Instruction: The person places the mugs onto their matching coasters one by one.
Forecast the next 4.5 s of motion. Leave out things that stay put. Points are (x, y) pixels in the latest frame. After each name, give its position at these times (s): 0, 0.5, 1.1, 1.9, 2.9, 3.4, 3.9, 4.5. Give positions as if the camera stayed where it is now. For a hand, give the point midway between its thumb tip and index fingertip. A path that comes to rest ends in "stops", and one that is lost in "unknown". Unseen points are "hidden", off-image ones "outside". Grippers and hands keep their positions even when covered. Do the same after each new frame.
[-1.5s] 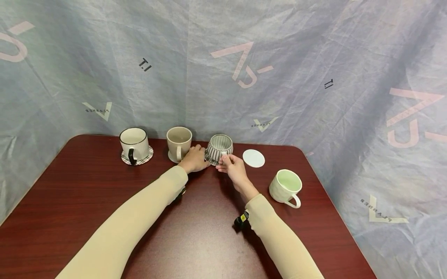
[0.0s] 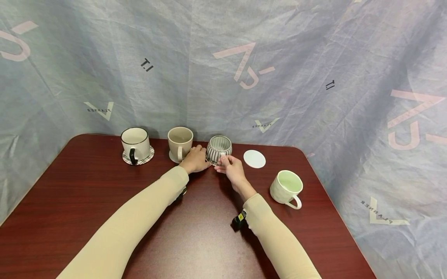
left hand: (207, 157) (207, 158) (208, 157) (207, 158) (209, 160) (210, 160) (216, 163) (224, 166)
right hand: (220, 159) (220, 159) (219, 160) (231, 161) (243, 165) (257, 172) (270, 176) (283, 182)

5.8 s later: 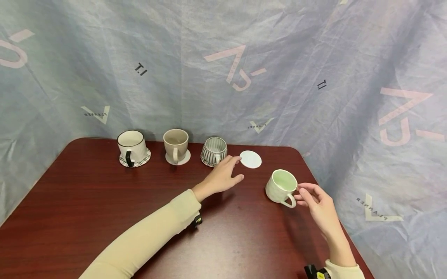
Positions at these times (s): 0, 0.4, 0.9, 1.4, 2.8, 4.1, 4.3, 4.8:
right hand: (300, 188) (299, 190) (302, 192) (302, 193) (302, 194) (298, 193) (296, 195) (294, 198)

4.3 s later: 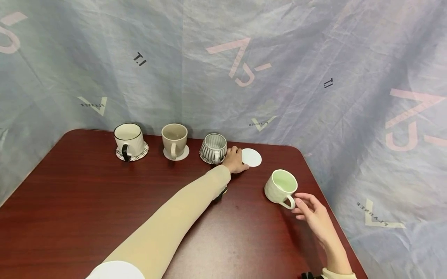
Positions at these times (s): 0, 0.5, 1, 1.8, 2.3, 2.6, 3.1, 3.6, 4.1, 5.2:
pale green mug: (281, 187) (281, 187) (281, 187) (281, 187) (280, 186) (281, 186) (281, 186) (280, 184) (277, 176) (266, 153)
right hand: (297, 197) (294, 200) (289, 201) (287, 202) (288, 203) (288, 203) (290, 203) (290, 203) (286, 193) (275, 166)

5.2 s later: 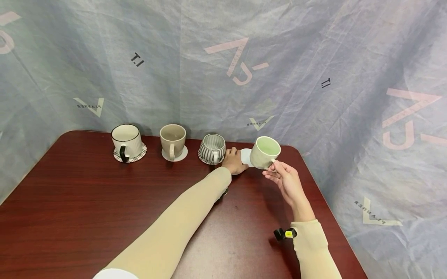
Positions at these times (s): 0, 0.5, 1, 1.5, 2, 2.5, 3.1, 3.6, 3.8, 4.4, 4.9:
pale green mug: (265, 153) (264, 149) (263, 148) (260, 145) (259, 144) (260, 144) (260, 146) (259, 147) stops
right hand: (274, 166) (272, 162) (271, 159) (267, 155) (266, 153) (267, 154) (268, 155) (266, 156) (265, 157) stops

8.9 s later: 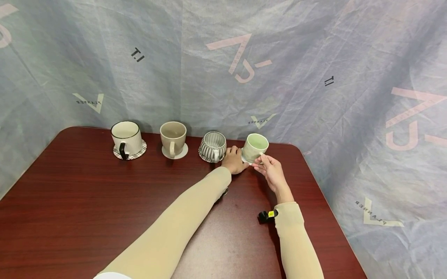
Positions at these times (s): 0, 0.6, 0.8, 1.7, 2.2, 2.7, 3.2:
left hand: (245, 156) (245, 157) (245, 157) (245, 157) (244, 158) (243, 159) (243, 165)

